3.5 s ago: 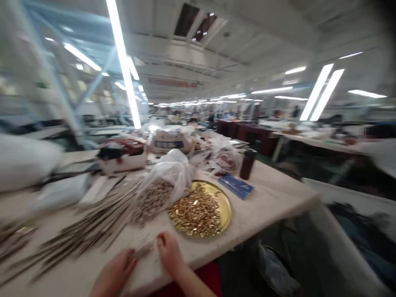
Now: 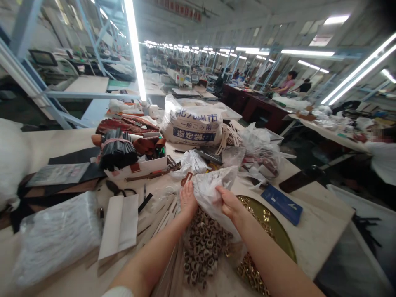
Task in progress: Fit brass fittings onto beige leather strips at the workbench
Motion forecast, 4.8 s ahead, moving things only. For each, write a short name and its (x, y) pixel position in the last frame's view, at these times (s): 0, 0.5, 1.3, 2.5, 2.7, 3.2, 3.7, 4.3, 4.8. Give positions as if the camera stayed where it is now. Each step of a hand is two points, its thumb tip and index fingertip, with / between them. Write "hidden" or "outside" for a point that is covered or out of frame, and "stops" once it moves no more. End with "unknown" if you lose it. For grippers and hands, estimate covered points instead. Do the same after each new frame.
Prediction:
clear plastic bag of beige leather loops: (209, 219) (208, 213) (208, 205) stops
pile of brass fittings: (255, 252) (255, 252) (259, 253) (262, 260) (263, 258) (273, 260) (271, 271) stops
left hand: (194, 193)/(192, 182) (207, 294)/(220, 276) (271, 210)/(269, 203) (278, 233)/(272, 221) (279, 235)/(275, 229) (268, 286)/(271, 268) outside outside outside
right hand: (213, 187)/(211, 189) (236, 241)/(234, 228) unknown

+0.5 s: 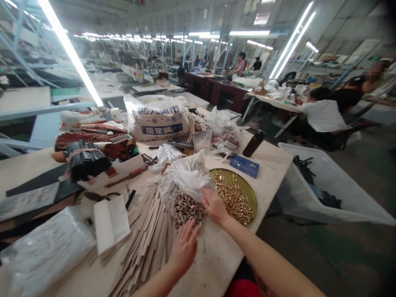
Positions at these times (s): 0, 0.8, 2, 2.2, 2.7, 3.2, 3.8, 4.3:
pile of brass fittings: (234, 199) (231, 200) (235, 207) (236, 206) (238, 204) (236, 211) stops
left hand: (190, 237)/(197, 224) (232, 172)/(231, 167) (238, 185)/(235, 179) (240, 187)/(238, 184) (233, 219)/(234, 208) outside outside outside

